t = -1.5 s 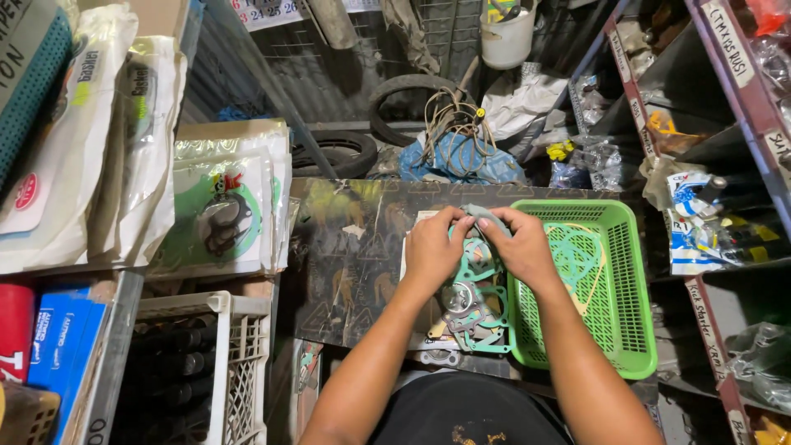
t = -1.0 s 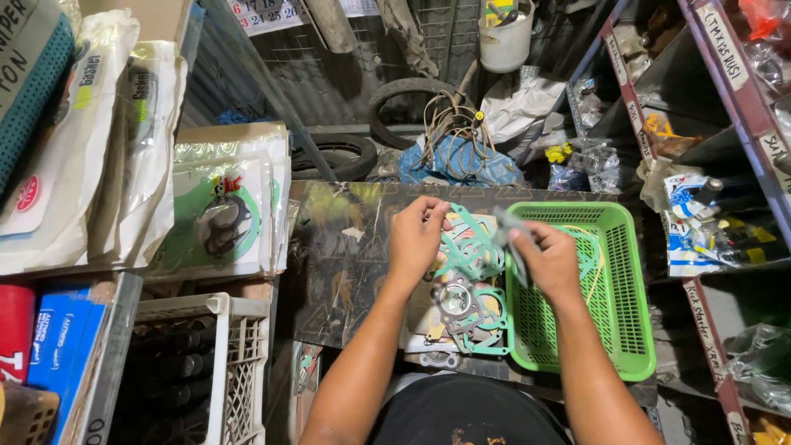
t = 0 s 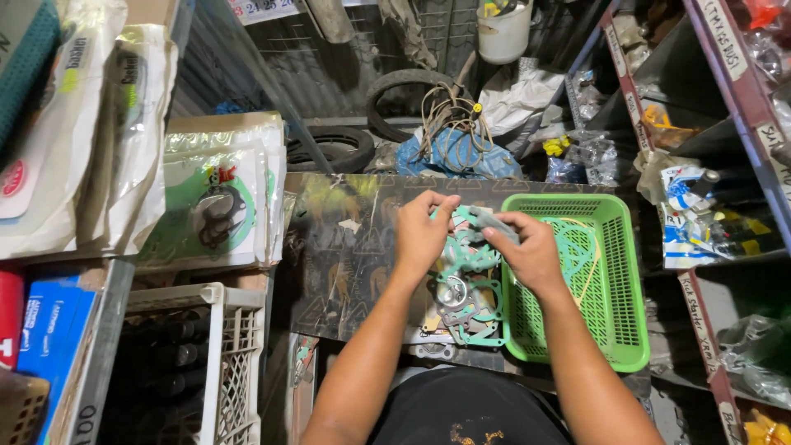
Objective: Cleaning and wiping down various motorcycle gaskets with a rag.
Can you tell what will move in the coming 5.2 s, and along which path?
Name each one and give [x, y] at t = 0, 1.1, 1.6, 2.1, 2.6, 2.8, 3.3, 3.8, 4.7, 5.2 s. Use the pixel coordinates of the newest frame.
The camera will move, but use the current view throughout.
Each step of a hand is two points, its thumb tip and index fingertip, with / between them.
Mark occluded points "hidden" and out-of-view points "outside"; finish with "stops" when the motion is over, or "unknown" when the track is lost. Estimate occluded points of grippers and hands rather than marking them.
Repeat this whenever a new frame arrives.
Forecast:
gray rag: [491, 226] [495, 236] [493, 232] [490, 228] [499, 240] [490, 245] [499, 236] [513, 233] [493, 242] [519, 238]
mint green cylinder gasket: [465, 242] [465, 235] [463, 234] [463, 239] [444, 225] [452, 225] [477, 265] [459, 224] [472, 249] [471, 242]
left hand: [455, 201]/[454, 208] [444, 191]/[449, 201] [452, 194]/[447, 195] [456, 202]/[453, 203] [405, 184]/[405, 187] [424, 191]/[424, 195] [484, 233]/[488, 228] [442, 192]/[445, 192] [476, 225]/[478, 226] [457, 209]/[461, 210]
right hand: [486, 233]/[490, 219] [498, 221]/[501, 215] [493, 235]/[497, 224] [487, 231]/[493, 222] [514, 231]/[516, 227] [493, 230]/[499, 227] [496, 236]/[500, 223] [521, 228]/[527, 220] [493, 250]/[500, 238] [524, 236]/[530, 228]

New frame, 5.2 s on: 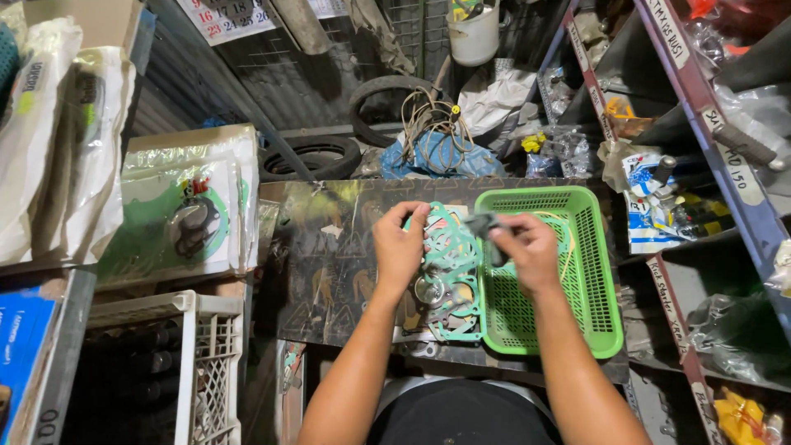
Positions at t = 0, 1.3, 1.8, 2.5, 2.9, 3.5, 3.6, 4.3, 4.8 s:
gray rag: [487, 232] [594, 269] [537, 261] [442, 274] [440, 277] [501, 245] [516, 222] [507, 247] [461, 250]
mint green cylinder gasket: [447, 240] [550, 257] [522, 267] stops
pale teal cylinder gasket: hidden [469, 238] [450, 238] [429, 237] [433, 235] [448, 240] [453, 242] [501, 268] [450, 279]
left hand: [423, 208]/[427, 209] [562, 236]/[567, 235] [465, 235]/[462, 226] [411, 253]/[411, 249] [419, 255]/[417, 248] [428, 224]/[430, 217] [439, 226]/[440, 218] [491, 252]/[480, 252] [437, 246]/[439, 249]
right hand: [491, 230]/[497, 222] [606, 241]/[600, 238] [537, 236]/[533, 235] [441, 258]/[444, 245] [442, 256]/[443, 247] [515, 213]/[511, 209] [534, 202]/[532, 196] [504, 242]/[501, 234] [467, 249]/[466, 252]

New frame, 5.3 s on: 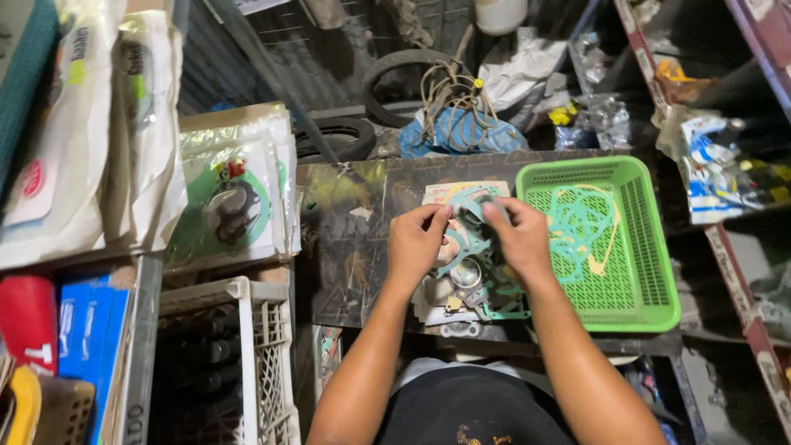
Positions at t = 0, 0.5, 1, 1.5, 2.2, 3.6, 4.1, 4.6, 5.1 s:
gray rag: [488, 216] [520, 208] [520, 216] [548, 202] [533, 202] [539, 216] [524, 211] [531, 208] [541, 220]
pale teal cylinder gasket: [466, 225] [474, 213] [505, 241] [509, 220] [494, 204] [485, 228] [492, 211] [492, 222] [489, 216]
left hand: [446, 210]/[454, 217] [451, 186]/[459, 196] [509, 205]/[505, 201] [502, 175]/[499, 185] [478, 156]/[481, 163] [495, 168]/[497, 172] [493, 172]/[493, 172] [501, 183]/[501, 185] [480, 171]/[481, 174]
right hand: [485, 206]/[485, 202] [550, 184]/[530, 186] [522, 211]/[515, 210] [554, 195]/[548, 192] [543, 191]/[534, 193] [535, 209]/[539, 195] [530, 199]/[537, 186] [528, 212]/[532, 194] [540, 215]/[543, 200]

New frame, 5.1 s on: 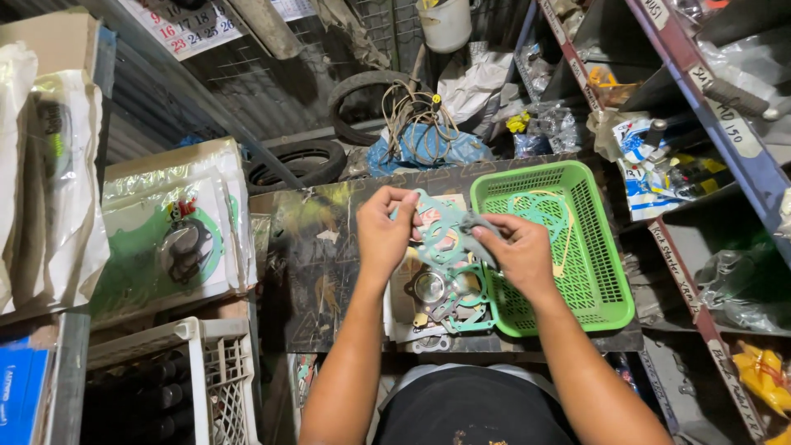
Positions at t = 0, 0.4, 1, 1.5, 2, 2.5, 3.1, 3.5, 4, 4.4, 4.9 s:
gray rag: [480, 239] [504, 226] [564, 218] [536, 237] [623, 210] [498, 232] [439, 251] [449, 244] [462, 244] [479, 238] [455, 267]
pale teal cylinder gasket: [445, 232] [467, 239] [481, 224] [498, 228] [516, 216] stops
green and blue two-sided gasket: hidden hidden hidden hidden [439, 238] [439, 238] [439, 238] [440, 245] [447, 241] [455, 244] [460, 238]
left hand: [414, 196]/[417, 199] [434, 212]/[443, 214] [475, 203]/[492, 208] [502, 193]/[515, 202] [543, 188]/[502, 172] [439, 240]/[426, 228] [421, 251]/[407, 238] [425, 243]/[418, 228] [437, 243]/[427, 221] [436, 235]/[433, 221] [440, 248]/[435, 237]
right hand: [478, 234]/[481, 218] [508, 213]/[516, 203] [579, 201]/[588, 200] [529, 229]/[539, 211] [633, 192]/[645, 185] [499, 219]/[497, 211] [440, 240]/[442, 235] [455, 232]/[457, 228] [473, 231]/[476, 226] [498, 220]/[496, 217] [454, 247]/[453, 245]

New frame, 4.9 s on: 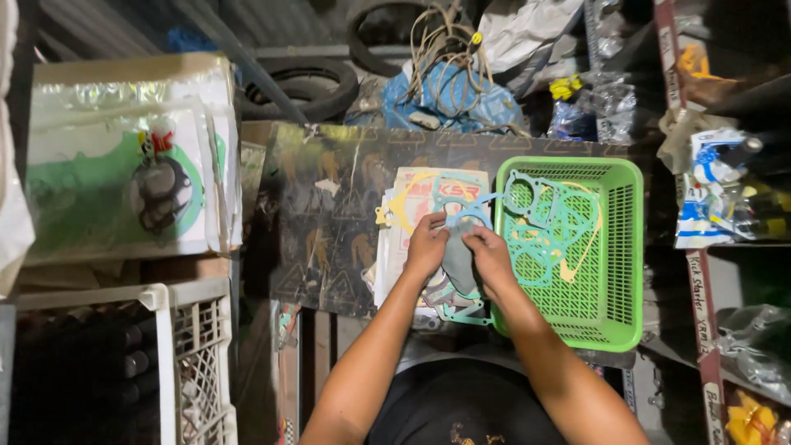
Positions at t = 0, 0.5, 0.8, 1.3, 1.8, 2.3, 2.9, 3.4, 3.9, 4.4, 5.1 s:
gray rag: [460, 256] [462, 246] [520, 185] [505, 186] [446, 214] [456, 223] [517, 200] [483, 209] [491, 204] [510, 211] [490, 225]
green and blue two-sided gasket: [470, 220] [444, 203] [452, 209] [417, 173] [417, 181] [438, 194] [446, 198] [438, 200] [469, 184] [498, 176] [472, 181]
left hand: [447, 230]/[444, 216] [438, 215]/[450, 216] [428, 203]/[440, 195] [386, 192]/[400, 165] [425, 206]/[415, 174] [437, 228]/[445, 191] [454, 234]/[457, 216] [457, 229]/[463, 226] [459, 233]/[476, 217] [464, 235]/[456, 227] [469, 204]/[456, 213]
right hand: [463, 235]/[463, 231] [473, 223]/[473, 218] [554, 168]/[553, 173] [550, 175]/[541, 170] [472, 205]/[455, 191] [455, 211]/[452, 215] [551, 182]/[540, 181] [509, 191]/[498, 186] [502, 190]/[494, 186] [537, 192]/[535, 189] [510, 200]/[514, 212]

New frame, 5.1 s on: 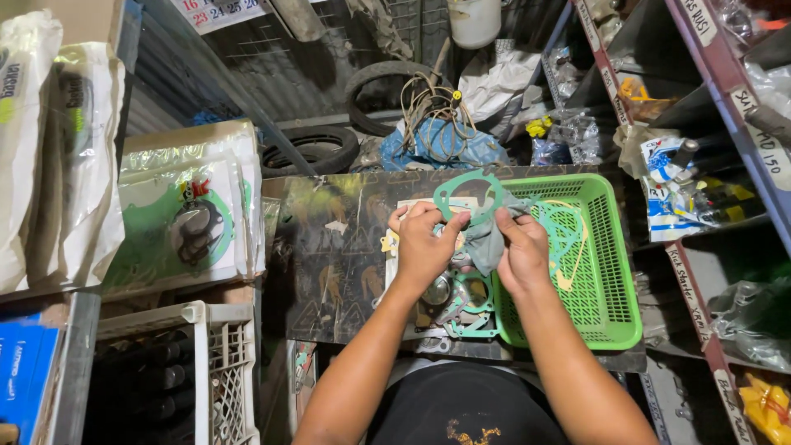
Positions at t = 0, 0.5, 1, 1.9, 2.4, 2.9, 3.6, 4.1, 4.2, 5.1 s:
gray rag: [489, 235] [514, 212] [516, 234] [462, 241] [459, 253] [479, 280] [474, 250] [447, 276] hidden hidden
green and blue two-sided gasket: [470, 201] [475, 217] [447, 236] [447, 236] [447, 234] [482, 274] [469, 232] [465, 253] [470, 241] hidden
left hand: [468, 215]/[458, 224] [465, 226]/[450, 233] [441, 217]/[439, 223] [429, 200]/[428, 217] [411, 196]/[430, 212] [462, 228]/[456, 247] [475, 232]/[465, 195] [473, 228]/[469, 236] [473, 215]/[469, 212] [467, 235]/[463, 236]
right hand: [503, 211]/[508, 222] [505, 208]/[508, 230] [506, 210]/[514, 228] [460, 237]/[469, 252] [489, 209]/[465, 213] [479, 250]/[486, 259] [478, 235]/[464, 252] [449, 274]/[461, 280] [455, 260]/[463, 266] [446, 274]/[457, 276]

